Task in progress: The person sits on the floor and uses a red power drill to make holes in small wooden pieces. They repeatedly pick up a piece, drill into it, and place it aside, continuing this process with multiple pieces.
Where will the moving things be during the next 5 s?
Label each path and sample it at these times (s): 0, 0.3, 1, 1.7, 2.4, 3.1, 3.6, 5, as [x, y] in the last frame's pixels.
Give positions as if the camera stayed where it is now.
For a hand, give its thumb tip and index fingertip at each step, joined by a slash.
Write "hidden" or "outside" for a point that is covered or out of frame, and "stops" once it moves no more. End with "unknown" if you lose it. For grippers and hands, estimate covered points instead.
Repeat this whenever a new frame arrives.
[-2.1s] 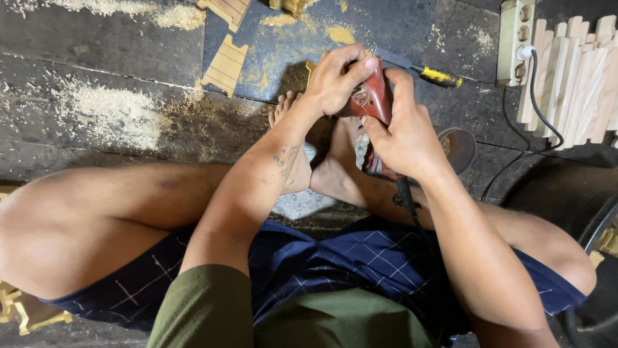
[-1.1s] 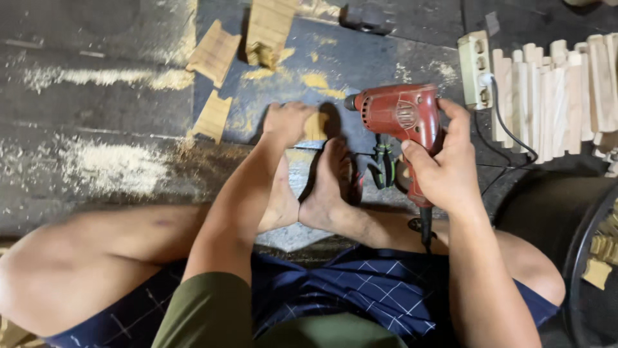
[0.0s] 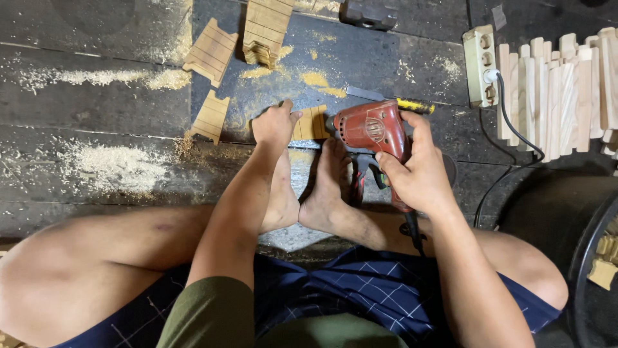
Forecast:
red power drill: [375, 130] [369, 130] [371, 136] [369, 138] [350, 134] [343, 135] [395, 121] [438, 114]
grooved wooden piece: [309, 124] [304, 133] [304, 133] [304, 133] [304, 133] [304, 133] [304, 133] [211, 55]
left hand: [299, 114]/[291, 112] [331, 93]/[337, 90] [375, 97]/[360, 114] [374, 99]/[360, 115] [354, 93]/[341, 111] [348, 93]/[332, 111] [286, 89]/[288, 93] [219, 79]/[193, 79]
right hand: [383, 157]/[401, 117] [375, 158]/[392, 116] [367, 158]/[378, 117] [367, 157]/[378, 120] [349, 155]/[355, 115] [343, 156]/[351, 118] [400, 158]/[426, 110] [442, 146]/[472, 106]

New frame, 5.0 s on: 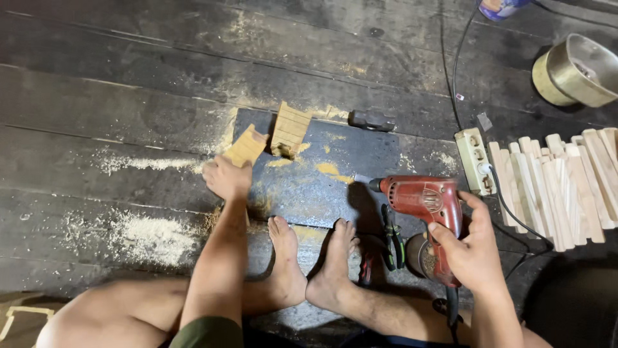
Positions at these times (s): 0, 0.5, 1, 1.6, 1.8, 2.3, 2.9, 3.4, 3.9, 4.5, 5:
red power drill: [428, 200] [425, 199] [424, 202] [408, 209] [390, 212] [378, 215] [390, 229] [365, 223] [365, 218] stops
grooved wooden piece: [291, 129] [291, 129] [303, 113] [316, 207] [315, 208] [319, 205] [301, 207] stops
left hand: [247, 165]/[226, 164] [262, 154]/[242, 128] [309, 128]/[298, 100] [309, 200]/[304, 187] [310, 200]/[306, 182] [315, 198]/[307, 188] [384, 206]/[389, 194] [365, 197]/[358, 199] stops
right hand: [433, 228]/[457, 194] [432, 226]/[455, 194] [430, 231]/[457, 199] [414, 237]/[437, 203] [400, 239]/[418, 205] [387, 243]/[402, 208] [383, 244]/[402, 207] [360, 239]/[368, 204] stops

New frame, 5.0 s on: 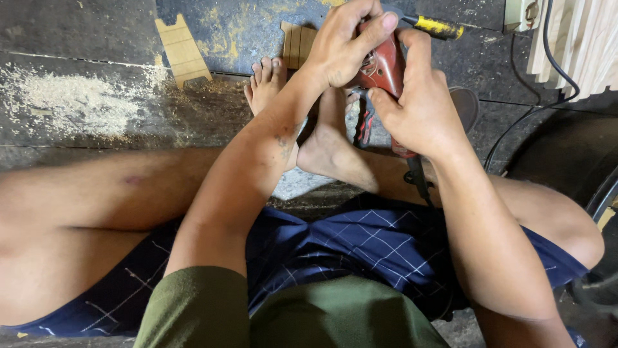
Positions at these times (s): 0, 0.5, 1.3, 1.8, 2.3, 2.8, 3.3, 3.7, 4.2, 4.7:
red power drill: [380, 66] [366, 55] [353, 60] [352, 63] [382, 47] [444, 35] [398, 51] [383, 62] [378, 71] [378, 71]
grooved wooden piece: [298, 44] [298, 44] [298, 44] [298, 44] [298, 44] [310, 58] [312, 58] [283, 51] stops
left hand: [393, 18]/[372, 35] [371, 4]/[363, 17] [353, 12]/[348, 22] [352, 16]/[347, 17] outside [312, 58]/[306, 13] [316, 49]/[287, 27] [368, 22]/[367, 30] [389, 26]/[372, 48] [390, 26]/[374, 48]
right hand: [379, 93]/[396, 38] [364, 86]/[378, 28] [353, 91]/[360, 31] [353, 91]/[362, 35] [391, 87]/[421, 20] [439, 81]/[491, 19] [409, 92]/[437, 33] [387, 95]/[407, 37] [377, 98]/[394, 44] [376, 97]/[395, 44]

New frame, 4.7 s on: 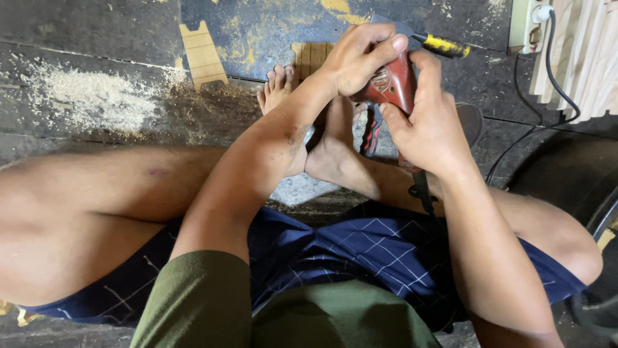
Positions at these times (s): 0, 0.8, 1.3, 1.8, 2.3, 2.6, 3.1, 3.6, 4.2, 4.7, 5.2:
red power drill: [390, 82] [376, 70] [364, 73] [361, 77] [429, 57] [525, 53] [523, 48] [499, 56] [481, 62] [476, 63] [492, 58]
grooved wooden piece: [311, 59] [311, 59] [311, 59] [311, 59] [311, 59] [331, 77] outside outside outside outside outside
grooved wooden piece: hidden hidden hidden hidden hidden outside outside outside outside outside [340, 18]
left hand: [404, 41]/[386, 61] [386, 21]/[363, 45] [372, 26]/[361, 50] [369, 33]/[360, 53] outside [311, 76]/[344, 48] outside [204, 2]/[198, 4] outside outside [328, 19]/[316, 30]
right hand: [387, 106]/[407, 57] [374, 97]/[393, 47] [365, 100]/[380, 50] [361, 103]/[378, 53] [432, 103]/[481, 44] [509, 104]/[584, 52] [512, 96]/[581, 48] [494, 95]/[549, 50] [480, 102]/[528, 56] [483, 100]/[531, 52] [489, 97]/[542, 54]

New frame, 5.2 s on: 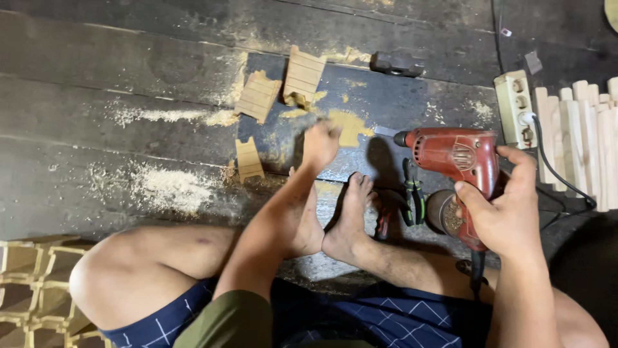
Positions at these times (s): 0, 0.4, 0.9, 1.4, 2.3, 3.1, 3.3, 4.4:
red power drill: [458, 156] [429, 159] [411, 166] [399, 168] [385, 171] [384, 168] [384, 169] [361, 164]
grooved wooden piece: [346, 128] [338, 159] [338, 157] [342, 157] [318, 155] stops
left hand: [339, 127]/[330, 135] [328, 158]/[328, 142] [328, 155]/[327, 139] [328, 157]/[330, 140] [384, 145]/[388, 145] [383, 144]/[384, 150] [385, 145]/[375, 153] [360, 140]/[362, 141]
right hand: [461, 185]/[496, 152] [437, 189]/[463, 154] [420, 194]/[441, 158] [409, 198]/[427, 162] [384, 191]/[394, 157] [384, 189]/[395, 154] [384, 190]/[395, 156] [361, 185]/[370, 152]

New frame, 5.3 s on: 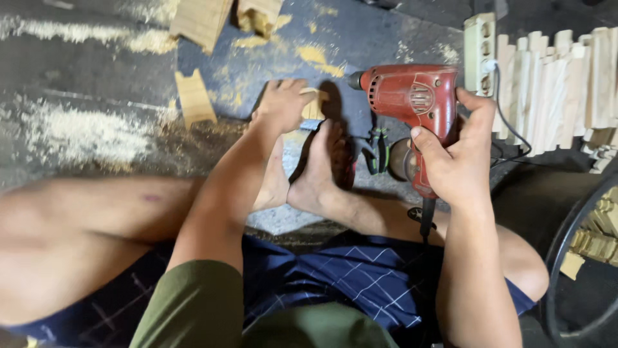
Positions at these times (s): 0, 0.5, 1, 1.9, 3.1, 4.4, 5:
red power drill: [417, 97] [401, 102] [373, 107] [360, 116] [355, 119] [334, 112] [348, 106]
grooved wooden piece: [310, 104] [298, 102] [305, 101] [289, 95] [289, 95] [289, 95] hidden
left hand: [302, 118]/[318, 93] [304, 105]/[293, 81] [303, 98]/[285, 84] [363, 88]/[352, 97] [355, 89]/[351, 98] [337, 80]/[324, 90] [322, 65]/[323, 70]
right hand: [417, 132]/[455, 100] [408, 135]/[438, 99] [384, 138]/[405, 101] [362, 139]/[376, 101] [355, 139]/[371, 100] [336, 134]/[349, 95] [358, 141]/[376, 97]

